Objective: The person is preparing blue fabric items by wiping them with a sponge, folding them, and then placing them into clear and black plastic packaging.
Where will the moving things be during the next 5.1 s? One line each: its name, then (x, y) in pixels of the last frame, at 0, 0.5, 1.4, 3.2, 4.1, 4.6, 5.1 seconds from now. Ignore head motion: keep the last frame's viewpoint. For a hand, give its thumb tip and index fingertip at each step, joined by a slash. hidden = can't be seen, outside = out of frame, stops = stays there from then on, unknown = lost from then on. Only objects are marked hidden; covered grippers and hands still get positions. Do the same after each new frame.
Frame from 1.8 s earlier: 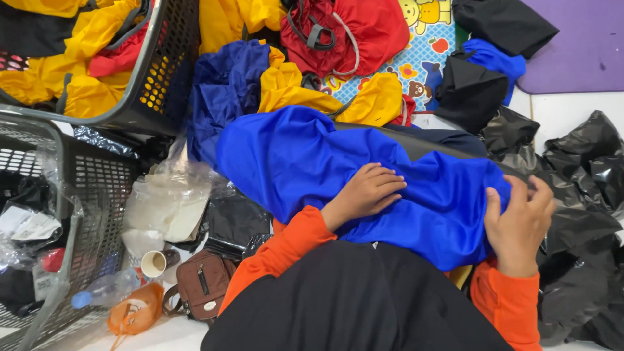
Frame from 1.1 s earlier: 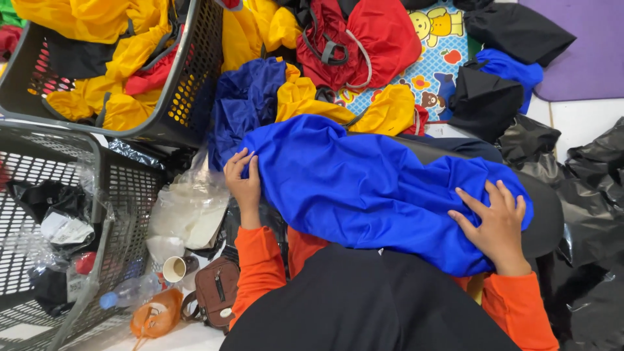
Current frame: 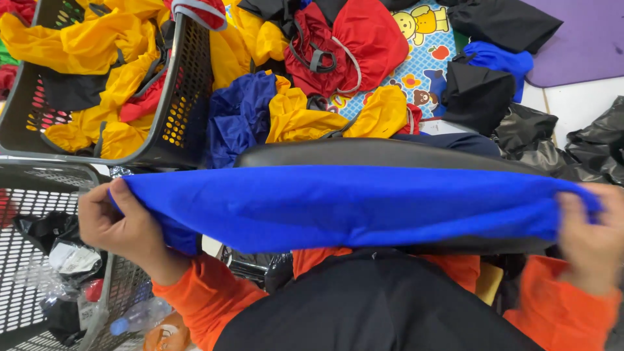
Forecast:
bright blue fabric seat cover: (351, 207) (402, 185) (399, 173) (403, 176) (396, 180) (417, 183) (420, 176)
left hand: (110, 179)/(122, 193) (293, 150)/(283, 131) (243, 158)/(249, 153) (200, 190)/(202, 181) (394, 208)/(404, 207) (415, 217)/(420, 219) (413, 214)/(424, 215)
right hand: (565, 191)/(574, 193) (476, 218)/(483, 192) (527, 222)/(515, 205) outside (530, 254)/(532, 232) (590, 286)/(599, 262) (582, 206)/outside

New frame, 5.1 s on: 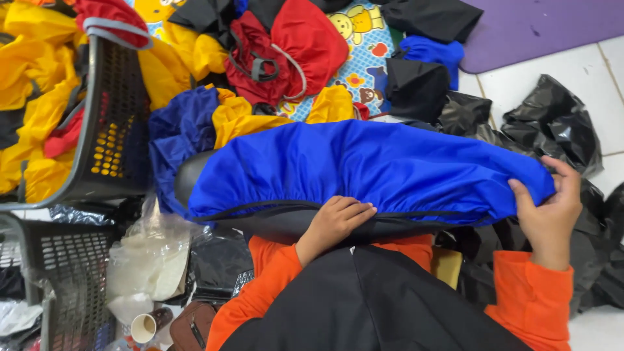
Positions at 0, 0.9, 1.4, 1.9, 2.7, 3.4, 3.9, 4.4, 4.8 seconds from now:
yellow sponge: (447, 266) (457, 242) (465, 221) (436, 132) (306, 183) (307, 169) (285, 185) (298, 195) (294, 145)
left hand: (364, 210)/(374, 209) (371, 215)/(376, 211) (364, 197)/(348, 170) (364, 209)/(331, 169) (312, 199)/(262, 173) (318, 208)/(263, 182) (311, 200)/(268, 181) (313, 209)/(266, 182) (313, 203)/(257, 185)
right hand: (514, 179)/(546, 158) (437, 265)/(439, 251) (476, 228)/(450, 208) (431, 138)/(444, 108) (311, 190)/(294, 171) (301, 171)/(303, 155) (291, 185)/(279, 166) (299, 198)/(285, 176) (289, 149)/(303, 128)

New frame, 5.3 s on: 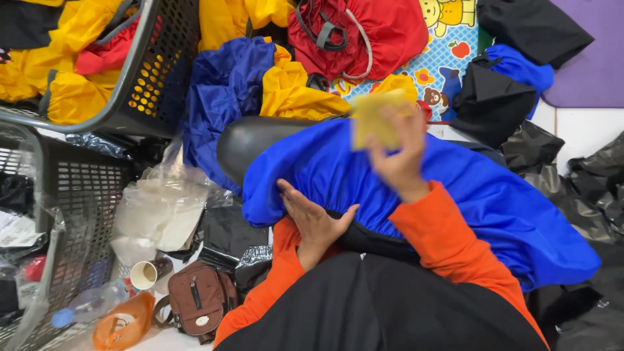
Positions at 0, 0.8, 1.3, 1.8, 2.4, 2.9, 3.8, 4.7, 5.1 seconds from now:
bright blue fabric seat cover: (434, 180) (434, 188) (435, 193) (432, 193) (428, 193) (417, 195) (406, 194) (426, 190) (425, 197)
yellow sponge: (380, 121) (416, 203) (424, 227) (448, 229) (470, 247) outside (288, 200) (373, 145) (462, 167)
left hand: (354, 206)/(290, 193) (395, 236)/(400, 229) (396, 232)/(396, 228) (423, 252)/(433, 247) (422, 253)/(428, 241) (421, 249)/(424, 242) (315, 198)/(253, 186) (321, 201)/(252, 177) (319, 198)/(262, 179)
right hand: (367, 136)/(381, 111) (414, 207)/(410, 192) (419, 237)/(413, 217) (453, 238)/(447, 216) (461, 256)/(461, 237) outside (299, 209)/(289, 194) (375, 149)/(380, 133) (465, 171)/(472, 157)

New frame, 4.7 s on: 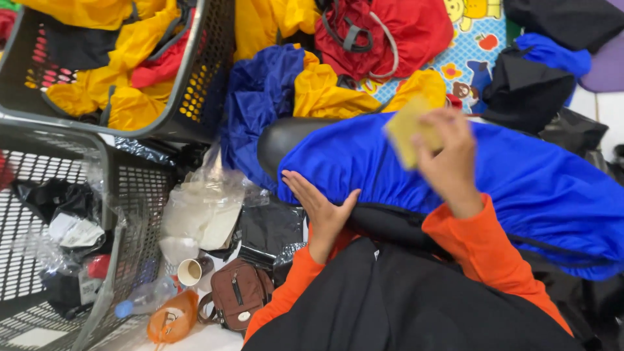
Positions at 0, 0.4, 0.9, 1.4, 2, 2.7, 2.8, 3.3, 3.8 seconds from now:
bright blue fabric seat cover: (468, 175) (466, 183) (461, 177) (466, 184) (468, 180) (478, 183) (479, 182) stops
yellow sponge: (413, 132) (501, 149) (532, 161) (530, 169) (554, 196) outside outside outside outside
left hand: (359, 193)/(293, 171) (358, 190)/(305, 171) (428, 221)/(426, 217) (432, 227)/(432, 224) (466, 240)/(477, 235) (479, 237)/(480, 237) (478, 236)/(479, 237) (477, 234)/(472, 239) (493, 251)/(493, 245)
right hand: (414, 138)/(418, 121) (507, 155)/(514, 140) (538, 177)/(550, 157) (540, 182)/(547, 171) (559, 208)/(580, 192) outside outside outside (610, 240)/outside

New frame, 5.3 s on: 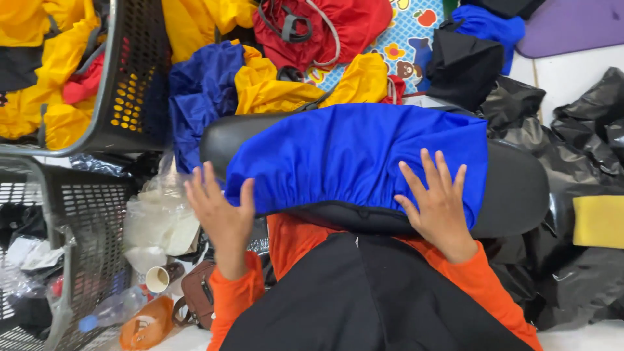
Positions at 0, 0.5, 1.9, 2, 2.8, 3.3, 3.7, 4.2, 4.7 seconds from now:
bright blue fabric seat cover: (361, 161) (370, 159) (383, 157) (370, 157) (361, 154) (361, 162) (343, 181) (343, 171) (337, 170)
left hand: (253, 181)/(207, 165) (245, 208)/(239, 209) (410, 223)/(418, 192) (401, 227)/(406, 204) (364, 229)/(365, 206) (343, 211)/(347, 192) (279, 193)/(266, 172) (328, 183)/(314, 148) (302, 172)/(302, 151)
right hand: (397, 196)/(401, 164) (319, 221)/(312, 191) (439, 187)/(459, 183) (411, 182)/(427, 178) (357, 224)/(357, 204) (433, 183)/(428, 146) (408, 176)/(403, 176) (401, 163)/(413, 174) (359, 180)/(364, 149)

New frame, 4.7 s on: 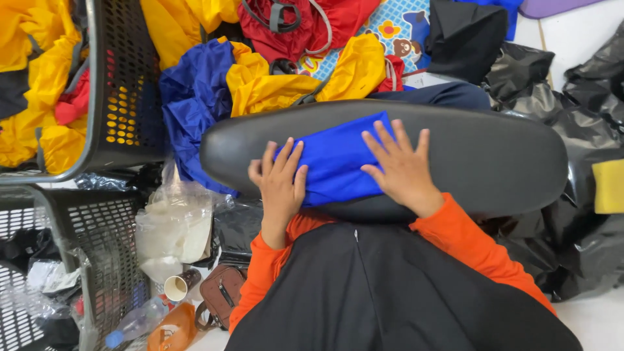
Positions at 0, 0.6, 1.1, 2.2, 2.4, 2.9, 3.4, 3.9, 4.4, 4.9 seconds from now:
bright blue fabric seat cover: (339, 161) (394, 161) (404, 152) (395, 160) (396, 161) (405, 151) (390, 175) (420, 153) (398, 166) (409, 163)
yellow sponge: (609, 186) (622, 182) (366, 186) (510, 145) (500, 138) (557, 142) (407, 148) (395, 175) (468, 154) (525, 153)
left hand: (304, 167)/(301, 144) (347, 177)/(344, 147) (347, 175)/(346, 146) (353, 172)/(325, 150) (350, 181)/(331, 167) (359, 190)/(372, 188) (365, 206)/(364, 204) (380, 191)/(374, 159) (376, 193)/(373, 161) (406, 224)/(405, 186)
right hand: (364, 168)/(366, 135) (601, 179)/outside (377, 187)/(374, 164) (505, 135)/(526, 117) (503, 128)/(519, 112) (561, 141)/(597, 123) (403, 149)/(406, 143) (390, 171)/(399, 156) (458, 149)/(478, 129) (521, 146)/(548, 124)

